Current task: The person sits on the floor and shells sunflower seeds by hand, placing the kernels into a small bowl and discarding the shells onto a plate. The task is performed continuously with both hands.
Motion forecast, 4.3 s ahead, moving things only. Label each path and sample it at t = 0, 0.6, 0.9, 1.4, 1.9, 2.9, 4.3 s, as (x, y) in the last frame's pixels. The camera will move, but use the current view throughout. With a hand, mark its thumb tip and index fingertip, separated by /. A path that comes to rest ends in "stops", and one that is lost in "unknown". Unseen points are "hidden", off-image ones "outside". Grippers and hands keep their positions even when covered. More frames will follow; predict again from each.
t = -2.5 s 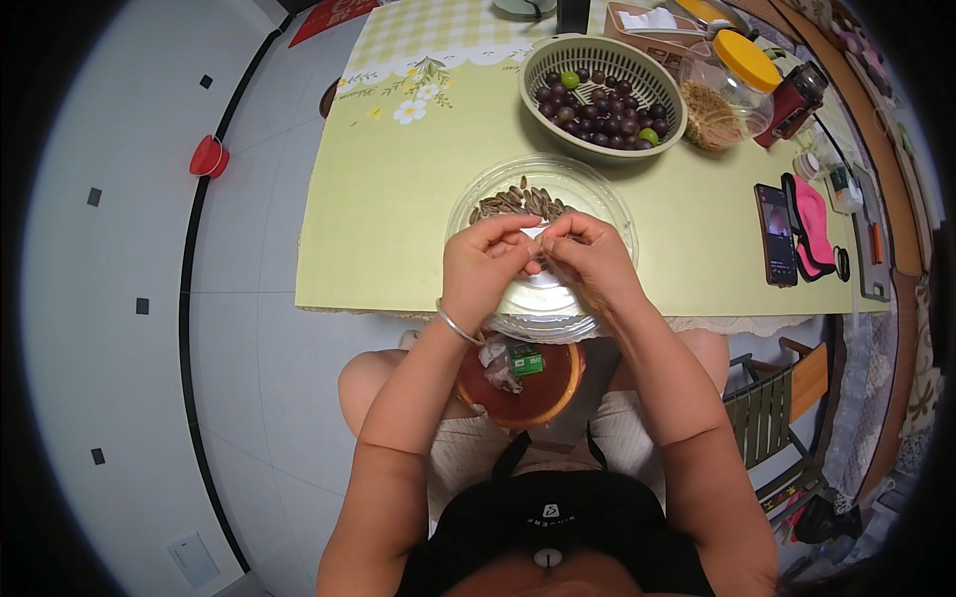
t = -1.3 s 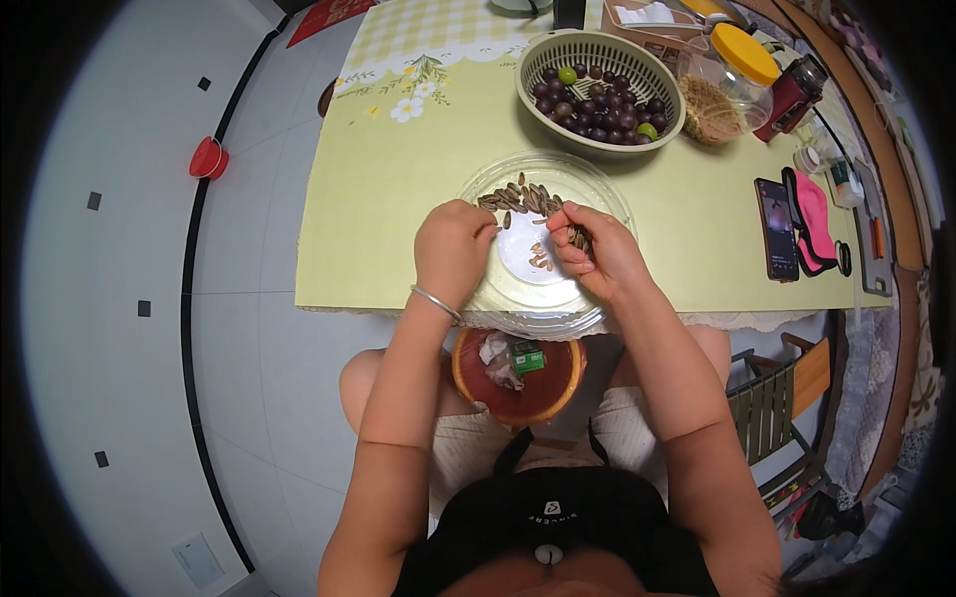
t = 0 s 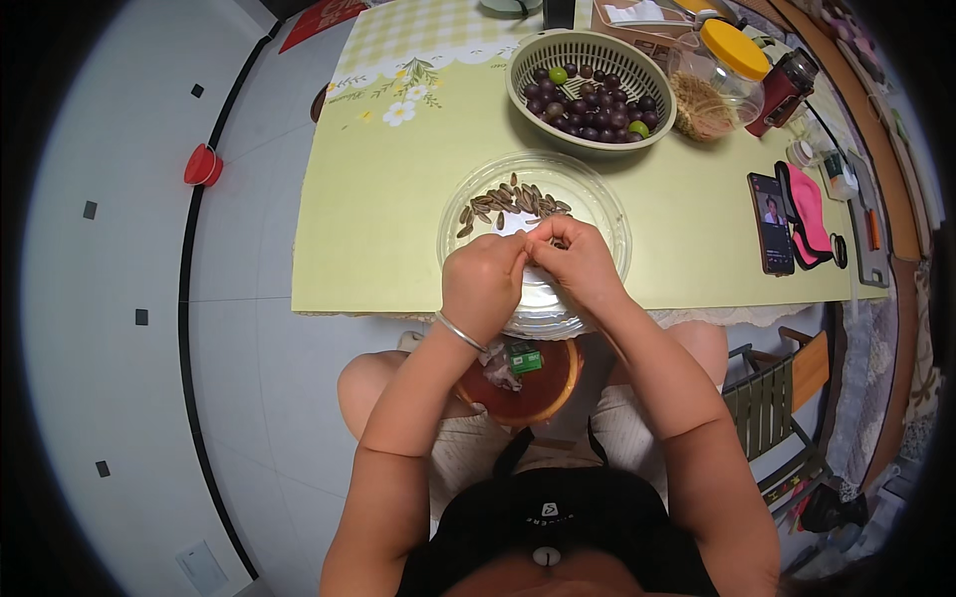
handful of sunflower seed shells: (559, 242) (561, 245) (561, 243) hidden hidden hidden (589, 233)
left hand: (523, 252)/(523, 239) (528, 257)/(530, 246) (529, 257)/(531, 247) (527, 258)/(530, 244) (535, 249)/(536, 237) (529, 246)/(527, 225) (499, 229)/(503, 220)
right hand: (528, 246)/(532, 249) (532, 249)/(533, 250) (532, 247)/(535, 251) (531, 249)/(537, 255) (542, 242)/(548, 241) (540, 239)/(537, 235) (586, 215)/(576, 215)

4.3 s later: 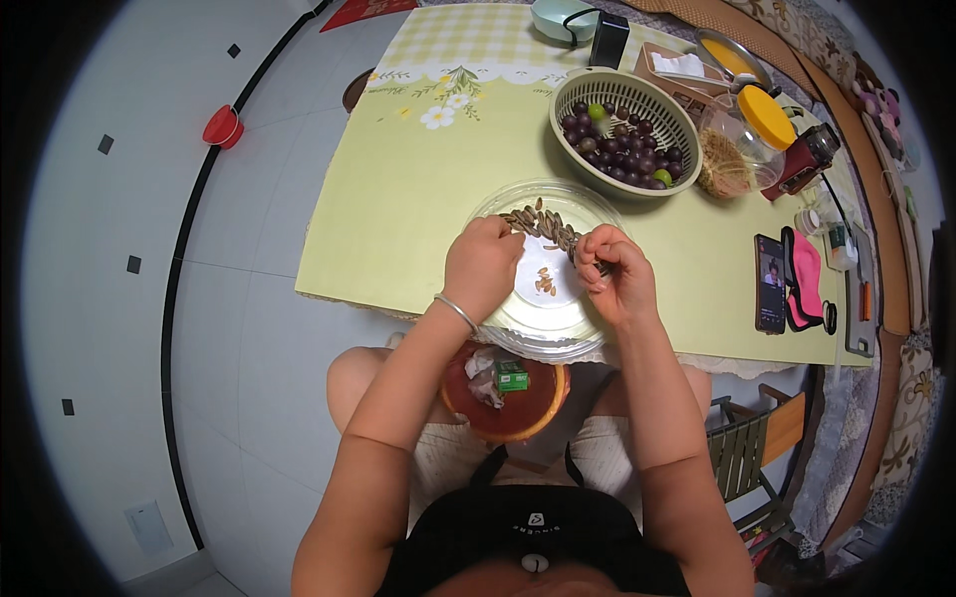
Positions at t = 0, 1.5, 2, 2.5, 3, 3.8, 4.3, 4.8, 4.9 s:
handful of sunflower seed shells: (602, 267) (580, 270) (591, 267) (602, 263) (575, 276) (573, 273) (573, 272) hidden hidden
striped sunflower seed: hidden hidden (553, 261) (582, 245) hidden hidden hidden hidden hidden
striped sunflower seed: hidden hidden hidden hidden hidden (536, 253) (544, 260) (551, 267) (550, 267)
left hand: (516, 249)/(521, 240) (546, 278)/(552, 265) (546, 271)/(548, 255) (537, 274)/(542, 260) (509, 243)/(510, 229) (533, 257)/(536, 243) (542, 282)/(549, 263) (551, 277)/(552, 260) (550, 277)/(550, 258)
right hand: (602, 250)/(594, 248) (548, 269)/(551, 272) (561, 263)/(562, 262) (595, 240)/(586, 235) (572, 238)/(553, 263) (542, 264)/(541, 262) (546, 271)/(551, 273) (557, 266)/(560, 263) (557, 266)/(560, 263)

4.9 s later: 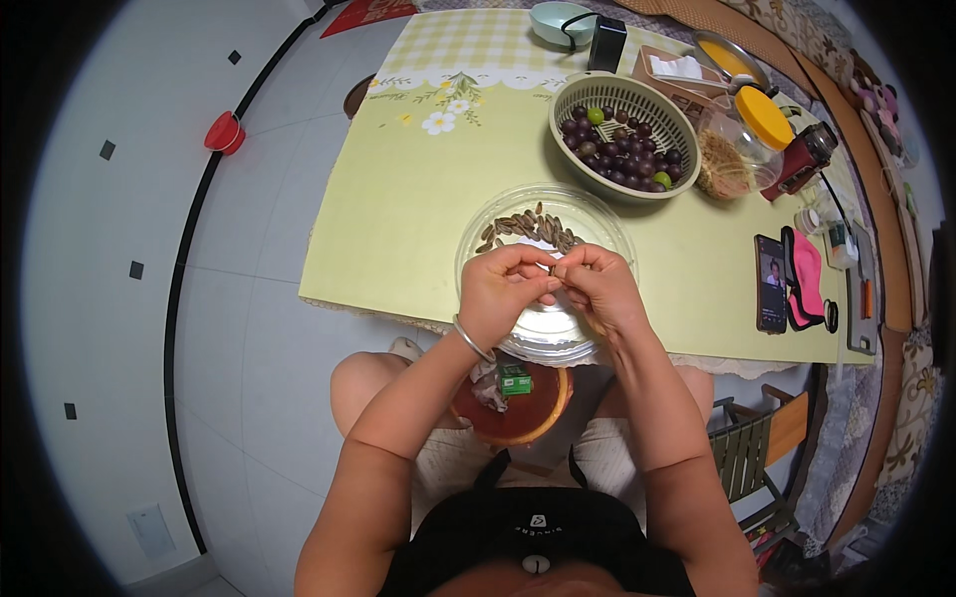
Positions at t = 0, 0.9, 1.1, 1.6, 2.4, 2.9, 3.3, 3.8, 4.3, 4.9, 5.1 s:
handful of sunflower seed shells: hidden hidden hidden (573, 279) (569, 290) (573, 281) (576, 274) hidden hidden hidden (597, 272)
striped sunflower seed: hidden hidden hidden hidden hidden hidden hidden hidden (550, 271) (550, 266) (580, 257)
left hand: (553, 280)/(553, 261) (546, 268)/(551, 255) (537, 263)/(545, 250) (538, 279)/(547, 265) (508, 244)/(507, 239) (542, 276)/(552, 260) (544, 282)/(550, 265) (547, 283)/(552, 263) (543, 272)/(543, 261) (535, 263)/(533, 257) (540, 276)/(540, 265)
right hand: (559, 269)/(562, 266) (559, 266)/(559, 265) (568, 262)/(567, 260) (569, 248)/(552, 263) (549, 264)/(545, 265) (550, 268)/(550, 267) (548, 271)/(549, 273) (551, 277)/(553, 276) (557, 267)/(560, 267) (566, 264)/(566, 259) (589, 254)/(583, 246)

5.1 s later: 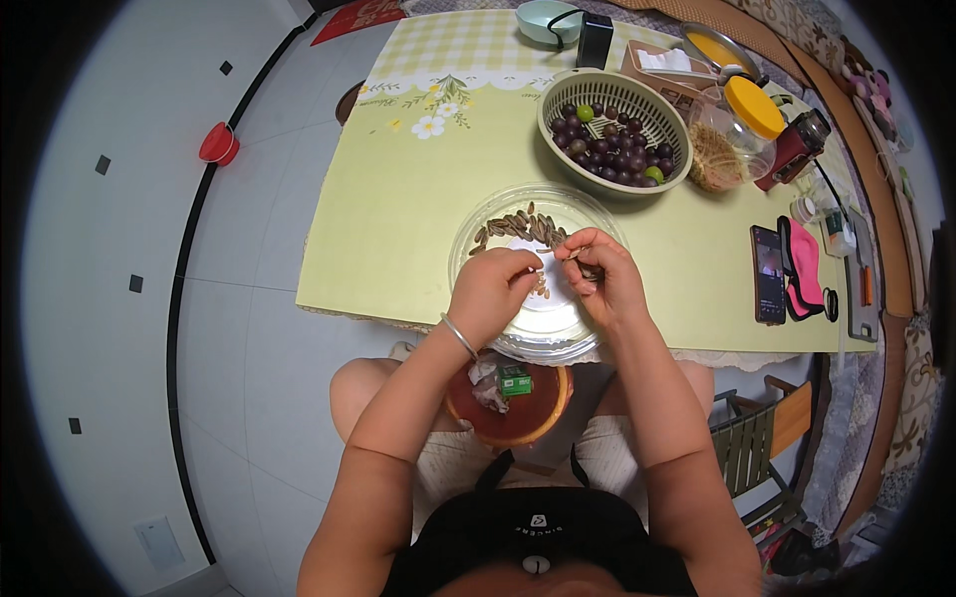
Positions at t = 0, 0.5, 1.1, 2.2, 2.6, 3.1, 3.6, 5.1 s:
handful of sunflower seed shells: (590, 270) (589, 273) (570, 282) hidden hidden hidden hidden (575, 281)
left hand: (533, 276)/(533, 265) (529, 273)/(530, 264) (476, 257)/(478, 249) (538, 278)/(542, 260) (540, 284)/(540, 258) (537, 273)/(541, 257) (538, 273)/(545, 252) (493, 244)/(493, 239)
right hand: (581, 253)/(575, 245) (577, 241)/(568, 249) (558, 252)/(548, 266) (542, 269)/(544, 270) (546, 274)/(550, 273) (549, 269)/(553, 267) (543, 261)/(545, 265) (559, 249)/(553, 262)

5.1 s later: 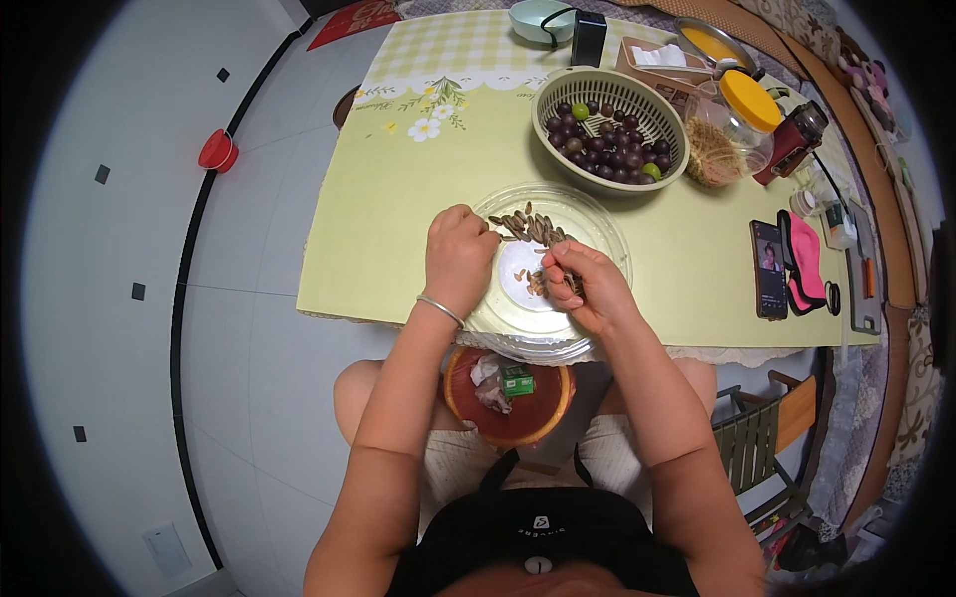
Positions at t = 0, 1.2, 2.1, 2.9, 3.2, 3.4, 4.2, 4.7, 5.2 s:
striped sunflower seed: (497, 236) hidden (543, 270) (567, 265) hidden hidden hidden hidden hidden
left hand: (492, 245)/(492, 241) (539, 279)/(544, 267) (537, 277)/(540, 262) (523, 275)/(525, 269) (510, 253)/(518, 243) (481, 239)/(484, 230) (534, 268)/(539, 256) (538, 280)/(542, 266) (540, 281)/(545, 263)
right hand: (557, 248)/(552, 261) (545, 272)/(543, 271) (548, 269)/(552, 268) (573, 257)/(567, 252) (555, 259)/(542, 266) (563, 252)/(552, 262) (541, 263)/(541, 262) (544, 271)/(546, 273) (549, 270)/(552, 266)

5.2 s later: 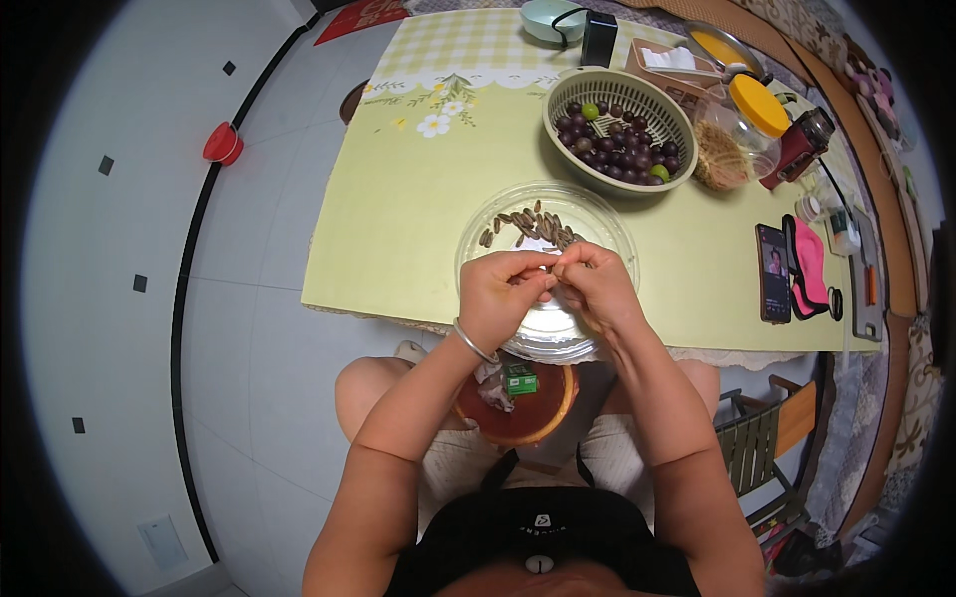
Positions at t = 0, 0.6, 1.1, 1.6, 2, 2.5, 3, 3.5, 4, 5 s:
handful of sunflower seed shells: hidden hidden hidden (592, 271) (566, 282) (567, 282) (570, 287) hidden hidden hidden
striped sunflower seed: (553, 270) (553, 270) (550, 271) (577, 253) hidden hidden hidden hidden hidden hidden
striped sunflower seed: hidden hidden hidden hidden hidden hidden (499, 231) (541, 259) (543, 263) (548, 270)
left hand: (548, 279)/(554, 261) (547, 276)/(553, 263) (541, 270)/(541, 256) (531, 276)/(537, 270) (532, 265)/(538, 243) (488, 243)/(482, 243) (495, 240)/(494, 237) (534, 258)/(540, 242) (546, 279)/(552, 262) (539, 265)/(536, 252)
right hand: (556, 269)/(560, 265) (555, 268)/(559, 266) (556, 267)/(560, 267) (588, 248)/(581, 244) (563, 248)/(549, 264) (557, 254)/(548, 266) (551, 258)/(544, 262) (548, 258)/(548, 259) (551, 267)/(553, 270) (561, 263)/(561, 260)

